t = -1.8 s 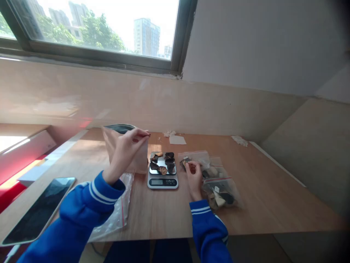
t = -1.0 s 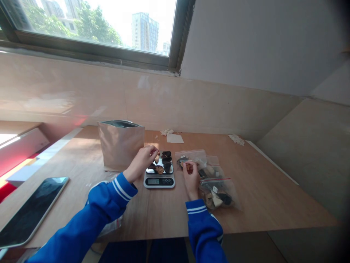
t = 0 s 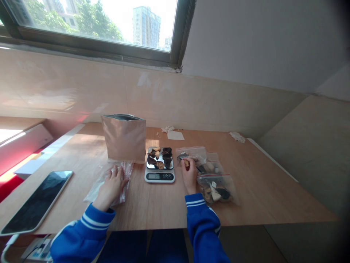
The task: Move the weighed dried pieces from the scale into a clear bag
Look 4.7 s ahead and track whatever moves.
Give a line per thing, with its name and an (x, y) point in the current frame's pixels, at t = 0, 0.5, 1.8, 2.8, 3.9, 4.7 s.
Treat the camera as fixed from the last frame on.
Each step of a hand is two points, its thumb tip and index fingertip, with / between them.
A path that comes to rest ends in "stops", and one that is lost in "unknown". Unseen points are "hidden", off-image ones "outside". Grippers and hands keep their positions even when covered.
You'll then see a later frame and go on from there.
brown paper pouch: (125, 139) (125, 139) (125, 139) (125, 139) (110, 135) (111, 135)
dark and tan dried slice: hidden hidden hidden hidden (177, 171) (154, 163)
left hand: (125, 178)/(124, 169) (127, 176)/(124, 165) (125, 176)/(125, 166) (148, 164)/(150, 163) (140, 152)/(142, 146) (145, 159)/(149, 157)
right hand: (184, 161)/(184, 160) (181, 161)/(185, 157) (175, 156)/(172, 154) (182, 164)/(177, 164) (181, 163)/(180, 169) (156, 157)/(156, 159)

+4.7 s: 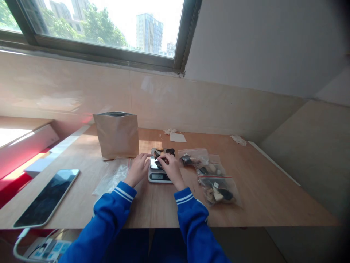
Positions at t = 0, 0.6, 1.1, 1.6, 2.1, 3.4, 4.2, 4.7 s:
clear zip bag: hidden (122, 178) (118, 179) (126, 183) (133, 190) (137, 166) stops
dark and tan dried slice: (158, 163) (154, 163) (154, 163) (154, 163) (154, 163) (154, 163) (147, 164) (143, 164)
left hand: (149, 160)/(153, 157) (129, 180)/(122, 183) (131, 179)/(129, 184) (132, 191)/(134, 197) (138, 194)/(138, 201) (139, 161)/(138, 170) stops
right hand: (160, 158)/(160, 160) (178, 179)/(173, 177) (130, 218)/(123, 218) (150, 182)/(148, 190) (142, 185)/(141, 193) (169, 170)/(165, 168) (150, 160)/(152, 159) (155, 159)/(156, 154)

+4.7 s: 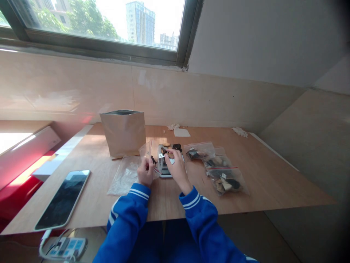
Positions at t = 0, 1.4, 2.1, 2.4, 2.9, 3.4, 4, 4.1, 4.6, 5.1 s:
clear zip bag: (149, 162) (148, 162) (144, 162) (138, 159) (142, 160) (148, 162) stops
small brown dried slice: (163, 150) (159, 146) (147, 155) (141, 155) (145, 155) (150, 157) (149, 156) (149, 156) hidden hidden
tan dried slice: hidden hidden hidden hidden hidden hidden (170, 158) (169, 159) (157, 150) hidden
left hand: (151, 160)/(151, 167) (149, 159)/(150, 165) (138, 156)/(140, 164) (131, 157)/(134, 165) (136, 155)/(137, 164) (144, 156)/(145, 165) stops
right hand: (166, 155)/(165, 150) (160, 141)/(160, 146) (166, 158)/(164, 153) (168, 157)/(166, 157) (170, 150)/(171, 157) (149, 138)/(147, 145) (173, 164)/(170, 163) (172, 162)/(170, 163) (163, 152)/(160, 153) (164, 148)/(162, 147)

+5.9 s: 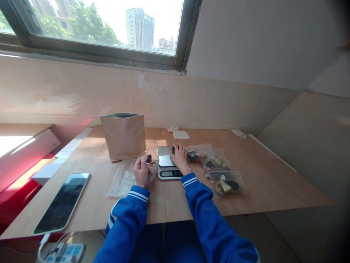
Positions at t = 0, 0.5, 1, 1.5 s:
dark dried chunks: (174, 150) (176, 150) (161, 148) (154, 157)
right hand: (172, 151)/(172, 145) (176, 150)/(174, 149) (160, 146)/(157, 146) (155, 156)/(151, 155)

